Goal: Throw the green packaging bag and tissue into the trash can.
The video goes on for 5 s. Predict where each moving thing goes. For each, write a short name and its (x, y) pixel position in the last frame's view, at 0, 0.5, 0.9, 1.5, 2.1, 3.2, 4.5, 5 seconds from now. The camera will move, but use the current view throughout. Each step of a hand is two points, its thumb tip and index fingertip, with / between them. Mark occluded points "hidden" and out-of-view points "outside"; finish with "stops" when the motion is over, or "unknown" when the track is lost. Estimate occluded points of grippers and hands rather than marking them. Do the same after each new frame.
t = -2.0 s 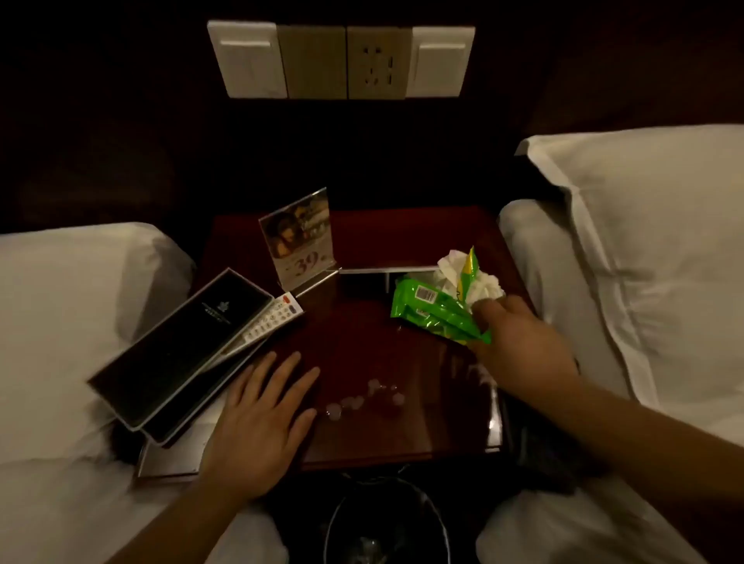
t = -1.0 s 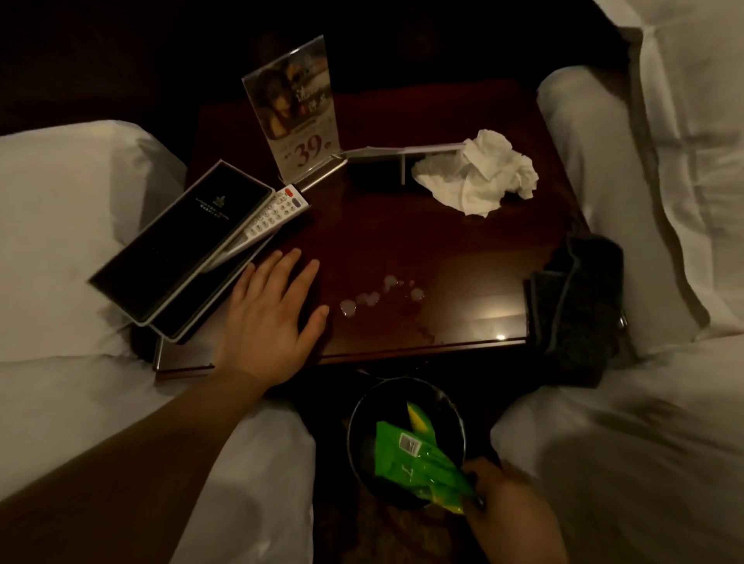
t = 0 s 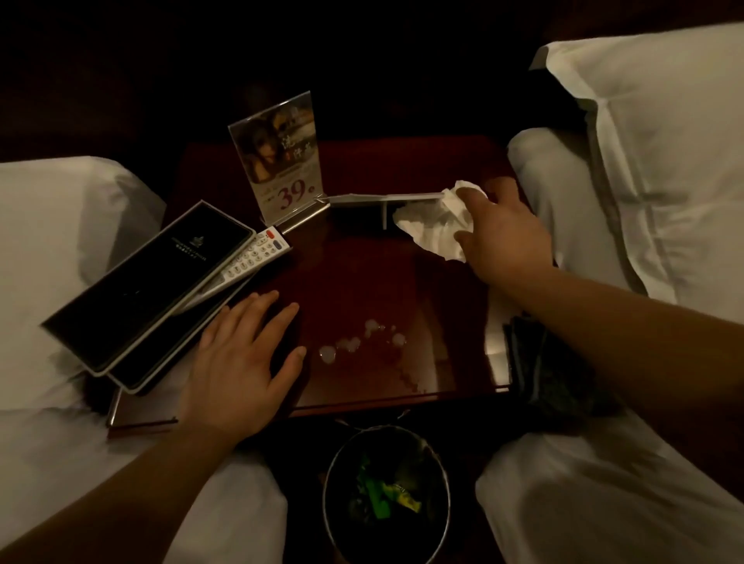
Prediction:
small crumpled white tissue: (467, 202) (490, 230) (488, 329) (390, 493) (365, 515) stops
crumpled white tissue: (448, 236) (448, 236) (448, 236) (448, 236) (448, 236) (439, 316) (389, 512) (389, 512)
right hand: (459, 234)/(464, 191) (476, 244)/(499, 215) (496, 328)/(493, 323) (413, 500)/(398, 496) (410, 366)/(410, 346) (464, 290)/(461, 287) (456, 286)/(450, 264) (450, 243)/(451, 237)

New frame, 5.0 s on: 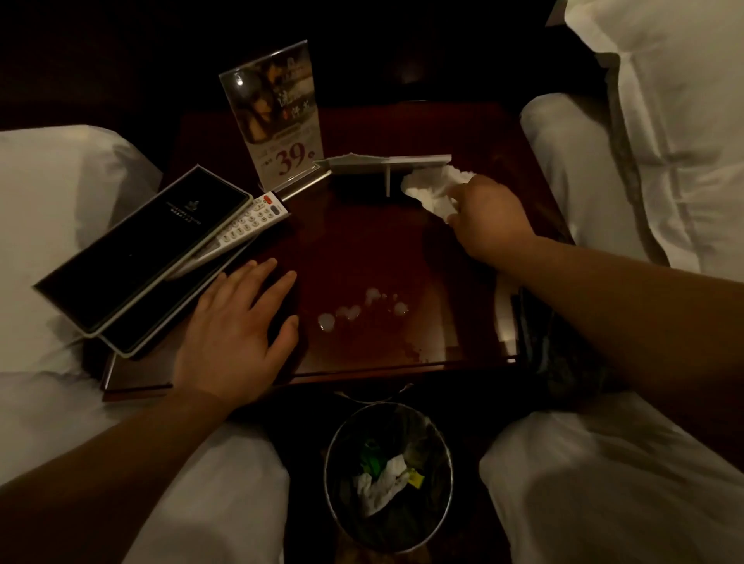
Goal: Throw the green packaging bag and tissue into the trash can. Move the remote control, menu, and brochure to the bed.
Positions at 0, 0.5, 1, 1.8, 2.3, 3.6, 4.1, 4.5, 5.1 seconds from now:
crumpled white tissue: (435, 190) (437, 238) (386, 464) (377, 467) stops
black menu folder with white remote control: (152, 255) (152, 255) (152, 255) (152, 255) (152, 255) (186, 272) (184, 283) (43, 372) outside
white card with green leaf: (387, 162) (387, 162) (387, 162) (387, 162) (387, 162) (400, 206) (364, 208) (275, 254) outside
left hand: (292, 317)/(287, 275) (292, 316)/(286, 274) (291, 315)/(285, 274) (295, 323)/(288, 281) (294, 326)/(287, 288) (166, 265)/(124, 297) (170, 277)/(173, 287) outside/(32, 402) outside
right hand: (457, 213)/(458, 208) (456, 252)/(443, 244) (416, 467)/(398, 479) (396, 474)/(376, 459) (363, 325)/(357, 301) (409, 187)/(409, 185) (374, 174)/(360, 154) (273, 216)/(241, 155) outside

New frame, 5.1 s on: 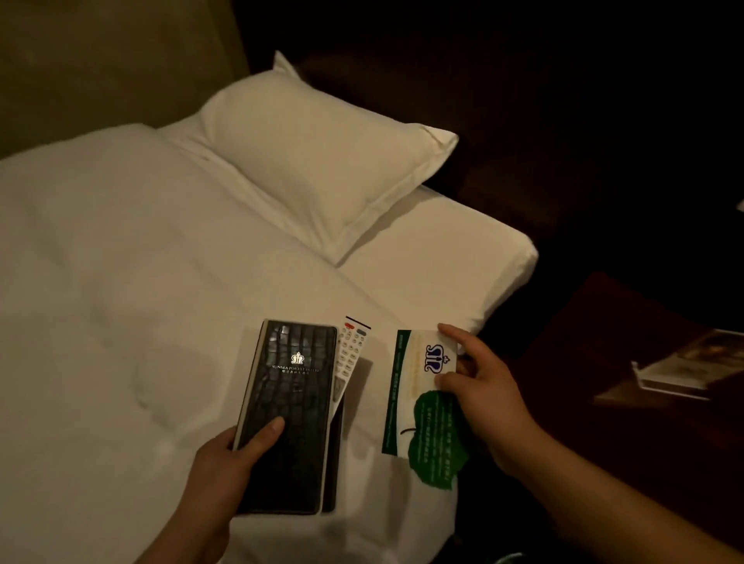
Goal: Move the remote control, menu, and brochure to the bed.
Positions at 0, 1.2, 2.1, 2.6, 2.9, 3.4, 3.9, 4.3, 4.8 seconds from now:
black menu folder with white remote control: (291, 415) outside outside stops
white card with green leaf: (425, 401) outside outside stops
acrylic brochure stand marked 39: (695, 364) (695, 364) (695, 364) (695, 364) (695, 364) (695, 364) (682, 354) (674, 366) (491, 372)
left hand: (283, 423)/(278, 424) outside outside (102, 437)/(93, 403) (247, 411)/(234, 373) (415, 400)/(400, 358) (513, 399)/(502, 357) (542, 410)/(529, 365) (495, 382)/(502, 366)
right hand: (436, 377)/(436, 329) outside (56, 393)/(55, 375) (221, 372)/(216, 356) (363, 374)/(360, 355) (584, 371)/(588, 352) (735, 361)/outside (715, 347)/(711, 336) (511, 348)/(506, 337)

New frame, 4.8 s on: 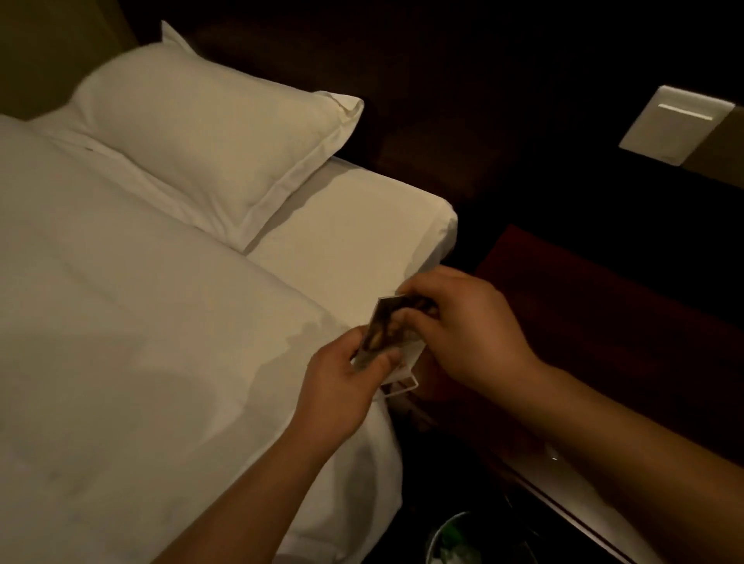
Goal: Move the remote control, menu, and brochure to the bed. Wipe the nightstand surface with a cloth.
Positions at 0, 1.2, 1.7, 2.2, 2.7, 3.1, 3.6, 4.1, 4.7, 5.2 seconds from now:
acrylic brochure stand marked 39: (393, 341) outside outside outside hidden hidden hidden hidden hidden hidden
dark cleaning cloth: hidden hidden hidden hidden hidden outside outside (723, 515) (637, 459) (688, 433)
left hand: (391, 351)/(399, 332) outside outside outside (183, 427)/(176, 376) (412, 408)/(404, 363) (489, 374)/(481, 336) (484, 380)/(475, 343) stops
right hand: (399, 311)/(394, 301) outside outside outside (272, 428)/(275, 393) (515, 449)/(513, 413) outside (700, 555)/(697, 499) (626, 496)/(627, 454) (663, 457)/(674, 426)

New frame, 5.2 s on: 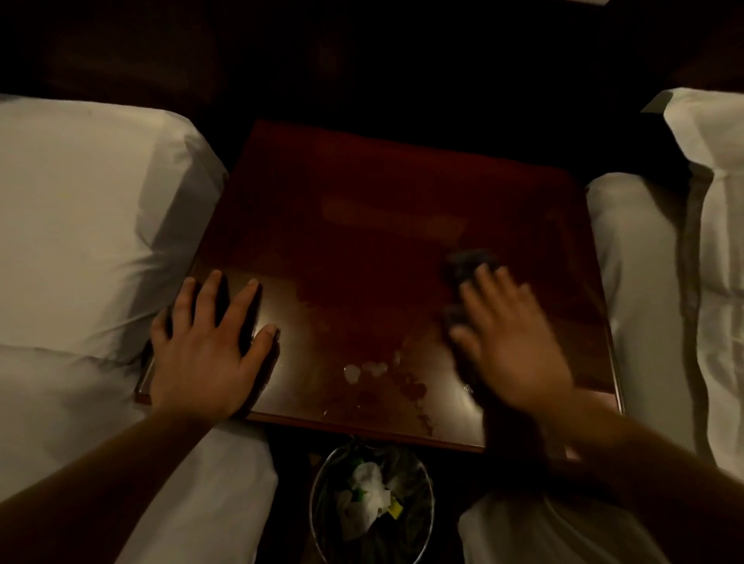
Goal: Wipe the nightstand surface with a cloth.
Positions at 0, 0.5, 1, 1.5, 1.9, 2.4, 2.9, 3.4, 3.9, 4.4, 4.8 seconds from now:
dark cleaning cloth: (472, 291) (472, 282) (462, 300) (458, 275) (391, 308) (405, 305) (410, 295) (342, 285) (367, 213) (330, 231) (495, 274)
left hand: (267, 323)/(249, 282) (269, 323)/(252, 281) (266, 327)/(249, 284) (270, 326)/(253, 284) (267, 323)/(249, 281) (268, 324)/(251, 281) (268, 324)/(250, 281) (262, 322)/(249, 282) (249, 321)/(248, 291) (261, 325)/(251, 288) (257, 326)/(252, 288)
right hand: (458, 325)/(468, 286) (465, 315)/(461, 280) (440, 330)/(450, 297) (449, 295)/(453, 274) (400, 352)/(397, 323) (398, 345)/(400, 294) (410, 336)/(410, 297) (344, 328)/(337, 291) (362, 249)/(369, 217) (334, 268)/(333, 235) (481, 311)/(496, 275)

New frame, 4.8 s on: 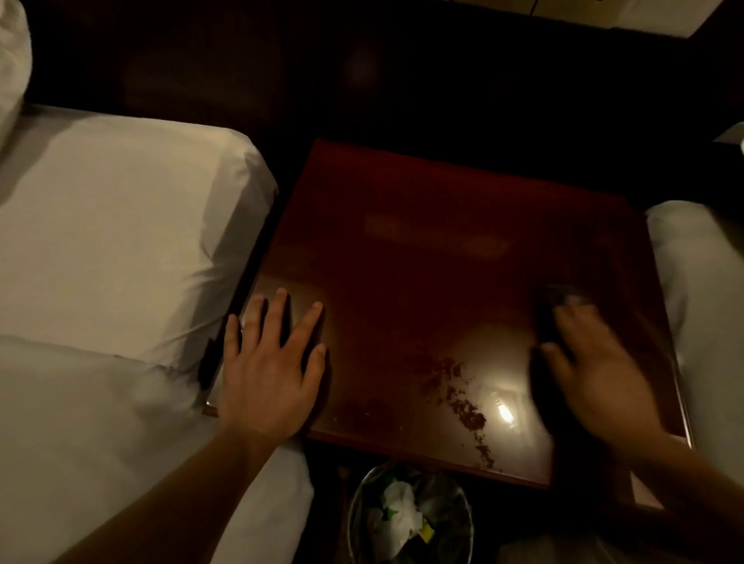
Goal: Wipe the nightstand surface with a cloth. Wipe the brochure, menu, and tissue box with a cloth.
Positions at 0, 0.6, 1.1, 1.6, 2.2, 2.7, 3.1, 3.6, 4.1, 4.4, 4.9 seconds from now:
dark cleaning cloth: (560, 305) (345, 366) (132, 446) outside hidden hidden hidden hidden hidden hidden hidden
left hand: (317, 346)/(311, 308) (318, 372)/(314, 331) outside outside unknown
right hand: (544, 342)/(558, 305) (358, 397)/(343, 371) (133, 429)/(113, 413) outside unknown

